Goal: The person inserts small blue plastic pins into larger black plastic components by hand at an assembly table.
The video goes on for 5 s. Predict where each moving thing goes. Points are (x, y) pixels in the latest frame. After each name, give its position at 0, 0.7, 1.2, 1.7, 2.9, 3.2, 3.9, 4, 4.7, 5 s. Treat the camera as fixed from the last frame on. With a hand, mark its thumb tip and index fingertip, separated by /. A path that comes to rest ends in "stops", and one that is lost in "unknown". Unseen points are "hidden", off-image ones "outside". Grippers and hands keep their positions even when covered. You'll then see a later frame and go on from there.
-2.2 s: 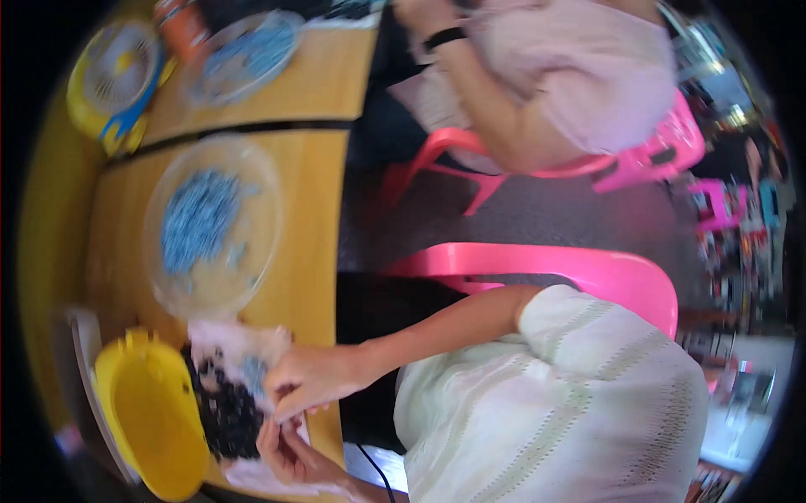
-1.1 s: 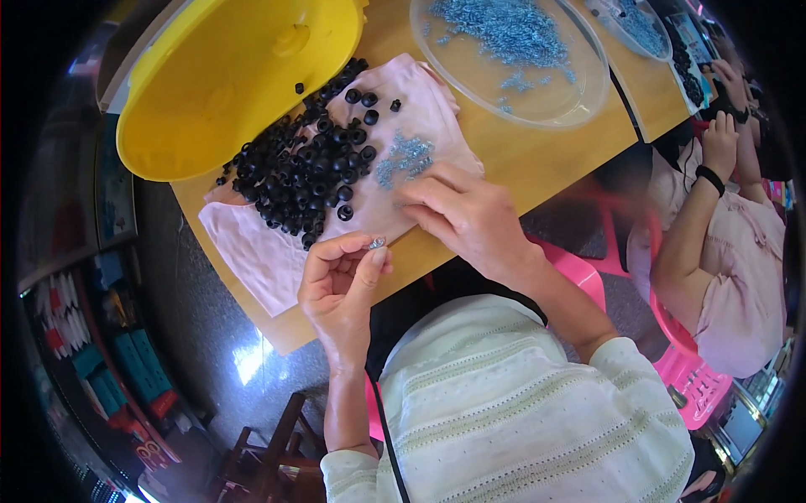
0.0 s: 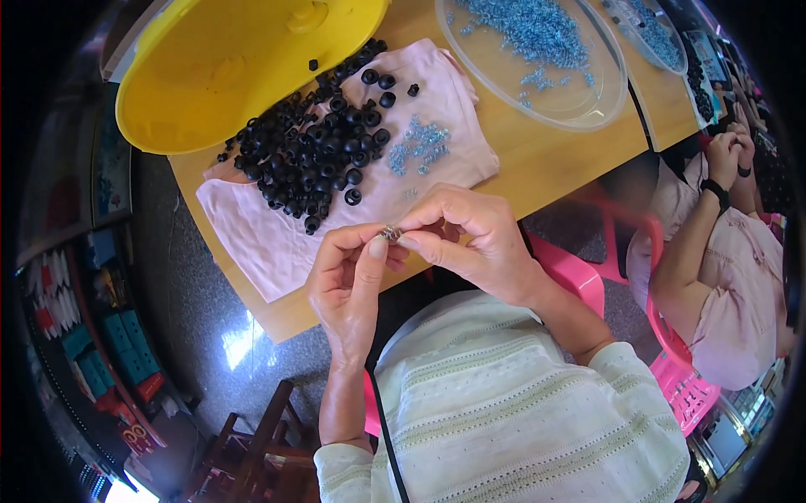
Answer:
round black plastic housing: (353, 196) (353, 196) (353, 196) (353, 196) (353, 196) (352, 193) (364, 196) (366, 198) (357, 287) (355, 298)
small bluish metal spring: hidden hidden hidden (422, 221) (442, 180) (446, 179) (444, 180) (444, 180) (396, 287) (366, 302)
small bluish metal spring: (395, 234) (426, 193) (427, 193) (427, 193) (427, 193) (427, 193) (427, 193) (427, 193) hidden hidden
small bluish metal spring: (387, 234) (389, 212) (387, 212) hidden (389, 212) (389, 212) (389, 212) (389, 212) hidden hidden
left hand: (377, 242)/(380, 229) (386, 228)/(381, 215) (377, 227)/(373, 215) (410, 236)/(402, 213) (360, 232)/(357, 220) (348, 208)/(341, 198) (360, 210)/(355, 194) (363, 211)/(357, 192) (348, 302)/(336, 273) (355, 309)/(338, 284)
right hand: (413, 241)/(409, 233) (442, 198)/(442, 189) (437, 176)/(427, 164) (435, 220)/(430, 213) (456, 186)/(455, 175) (458, 186)/(458, 175) (459, 186)/(460, 176) (460, 187)/(460, 176) (422, 285)/(417, 263) (387, 304)/(383, 291)

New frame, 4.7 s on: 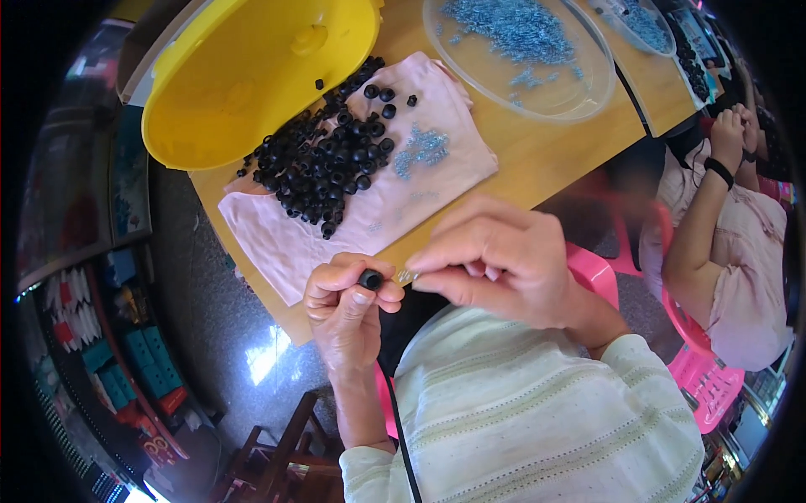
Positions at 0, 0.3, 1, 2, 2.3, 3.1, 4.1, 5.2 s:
round black plastic housing: (370, 279) (371, 289) (339, 285) (355, 287) (335, 286) (347, 292) (353, 279) hidden
small black plastic plunger: hidden hidden (325, 237) (343, 234) (339, 257) (346, 290) (353, 284) hidden
small bluish metal spring: (405, 277) (378, 292) (341, 285) (358, 287) hidden hidden hidden hidden
left hand: (363, 295)/(351, 269) (370, 302)/(354, 280) (335, 294)/(330, 281) (353, 294)/(345, 281) (336, 292)/(321, 279) (344, 305)/(335, 287) (350, 292)/(340, 285) (117, 95)/(99, 88)
right hand: (430, 275)/(422, 253) (399, 294)/(393, 280) (375, 231)/(353, 223) (366, 231)/(357, 226) (364, 249)/(356, 244) (371, 287)/(361, 273) (373, 281)/(342, 266) (336, 244)/(344, 227)

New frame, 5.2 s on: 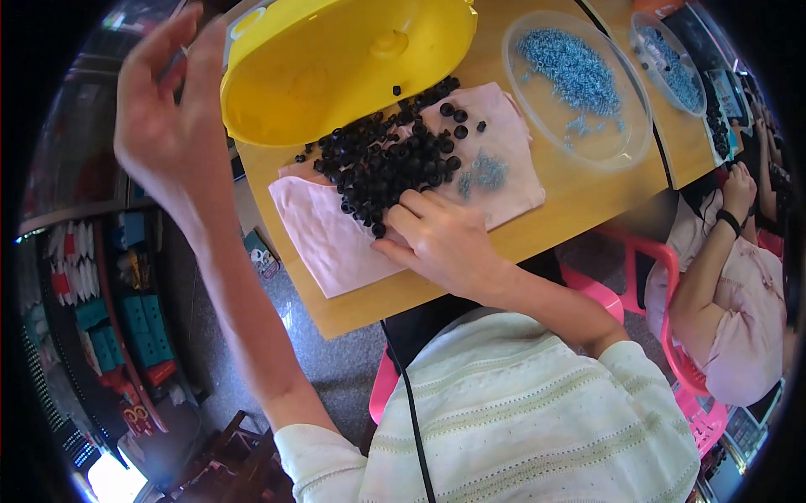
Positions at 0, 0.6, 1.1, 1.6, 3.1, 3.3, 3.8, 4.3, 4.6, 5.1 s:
round black plastic housing: (378, 230) (378, 262) (330, 265) (368, 275) (381, 282) (371, 281) (378, 281) (394, 290) (399, 296) (403, 305)
small black plastic plunger: hidden (385, 264) (392, 250) (390, 239) (390, 239) (390, 240) (390, 259) (407, 289) (408, 303) (411, 304)
small bluish metal spring: hidden hidden hidden (432, 234) hidden (372, 280) (380, 280) (397, 289) hidden hidden
left hand: (209, 40)/(186, 26) (367, 265)/(363, 249) (335, 270)/(335, 261) (368, 281)/(360, 269) (380, 292)/(379, 276) (363, 289)/(364, 276) (373, 290)/(370, 277) (389, 299)/(386, 284) (389, 306)/(390, 291) (393, 310)/(395, 294)
right hand: (387, 244)/(399, 230) (395, 266)/(392, 255) (404, 257)/(409, 251) (442, 234)/(440, 224) (412, 296)/(391, 285) (413, 262)/(396, 249) (408, 261)/(401, 251) (421, 290)/(413, 280) (423, 300)/(413, 292) (424, 304)/(412, 296)

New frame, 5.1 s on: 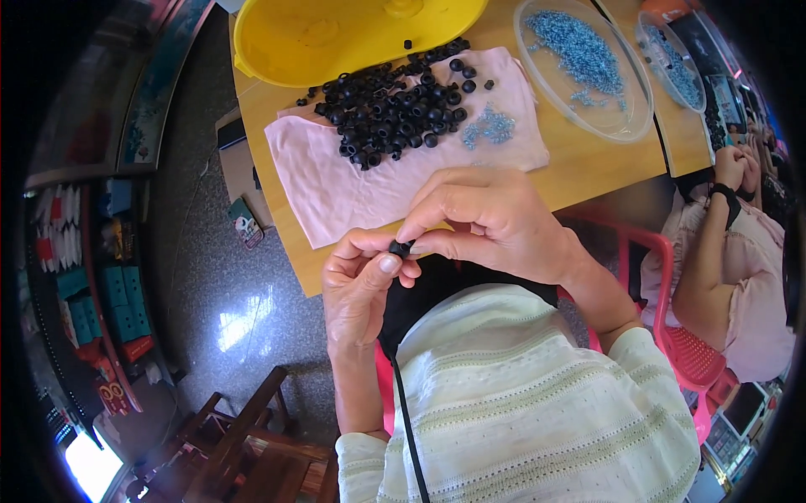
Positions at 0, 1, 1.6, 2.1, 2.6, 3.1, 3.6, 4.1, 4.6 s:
round black plastic housing: (398, 249) (415, 234) (351, 118) hidden hidden hidden hidden hidden hidden
round black plastic housing: (469, 86) (469, 86) (469, 86) (468, 86) (463, 114) (389, 204) (409, 211) (431, 216) (451, 230)
small black plastic plunger: (408, 246) (425, 236) (355, 117) hidden hidden hidden hidden hidden hidden
small bluish metal spring: hidden hidden hidden hidden hidden (456, 177) (453, 183) (441, 216) hidden
left hand: (386, 256)/(389, 240) (408, 242)/(400, 232) (352, 126)/(337, 100) outside (430, 162)/(425, 142) (378, 208)/(383, 196) (397, 217)/(400, 199) (424, 224)/(422, 205) (442, 240)/(443, 222)
right hand: (423, 246)/(411, 233) (435, 239)/(423, 219) (464, 155)/(466, 129) (484, 100)/(487, 87) (478, 130)/(481, 111) (476, 188)/(475, 175) (466, 188)/(466, 179) (458, 223)/(458, 208) (467, 239)/(468, 222)

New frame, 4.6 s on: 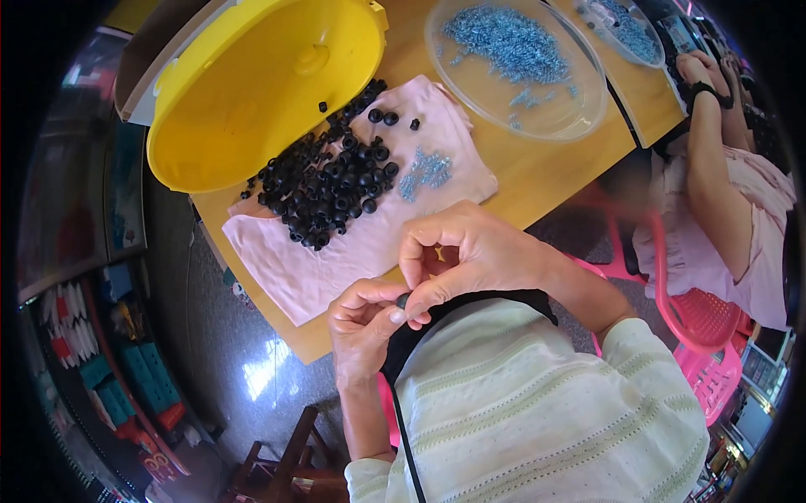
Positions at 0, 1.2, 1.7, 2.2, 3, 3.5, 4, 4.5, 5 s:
round black plastic housing: (403, 302) (369, 278) (378, 284) (389, 280) hidden hidden hidden hidden hidden
round black plastic housing: (390, 118) (390, 118) (390, 118) (390, 118) (390, 118) (401, 115) (403, 256) (408, 305) (402, 286)
small black plastic plunger: (414, 124) (389, 233) (380, 278) (397, 281) hidden hidden hidden hidden hidden
left hand: (400, 307)/(399, 287) (366, 287)/(361, 272) (376, 292)/(368, 278) (381, 286)/(373, 277) (145, 69)/(132, 60) (164, 83)/(143, 65) (370, 262)/(382, 240) (398, 303)/(401, 284) (398, 294)/(388, 273)
right hand: (418, 309)/(417, 290) (407, 228)/(400, 225) (401, 283)/(389, 276) (411, 280)/(390, 263) (418, 132)/(407, 104) (405, 129)/(397, 106) (420, 261)/(411, 240) (425, 308)/(407, 288) (451, 219)/(452, 208)

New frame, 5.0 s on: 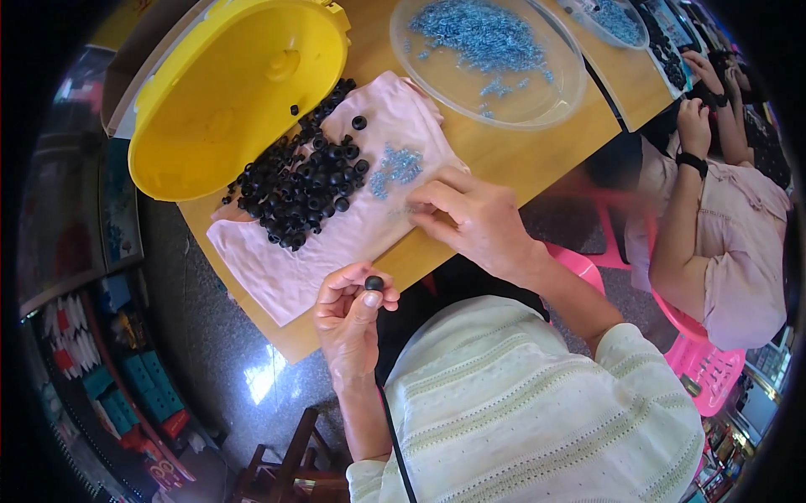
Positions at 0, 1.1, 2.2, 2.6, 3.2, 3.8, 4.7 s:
round black plastic housing: (374, 284) (358, 282) (342, 257) (345, 254) (335, 278) (353, 305) (348, 295)
small black plastic plunger: hidden hidden hidden (344, 141) (351, 255) (362, 305) (357, 292)
small bluish metal spring: (411, 211) (367, 282) (347, 256) (349, 253) (340, 276) hidden hidden
left hand: (371, 292)/(361, 272) (357, 293)/(345, 271) (342, 265)/(333, 249) (347, 262)/(336, 248) (333, 291)/(326, 267) (355, 314)/(344, 290) (347, 299)/(335, 285)
right hand: (424, 214)/(424, 203) (386, 286)/(372, 273) (374, 176)/(364, 166) (364, 139)/(346, 135) (369, 257)/(352, 246) (382, 300)/(359, 296) (371, 305)/(336, 289)

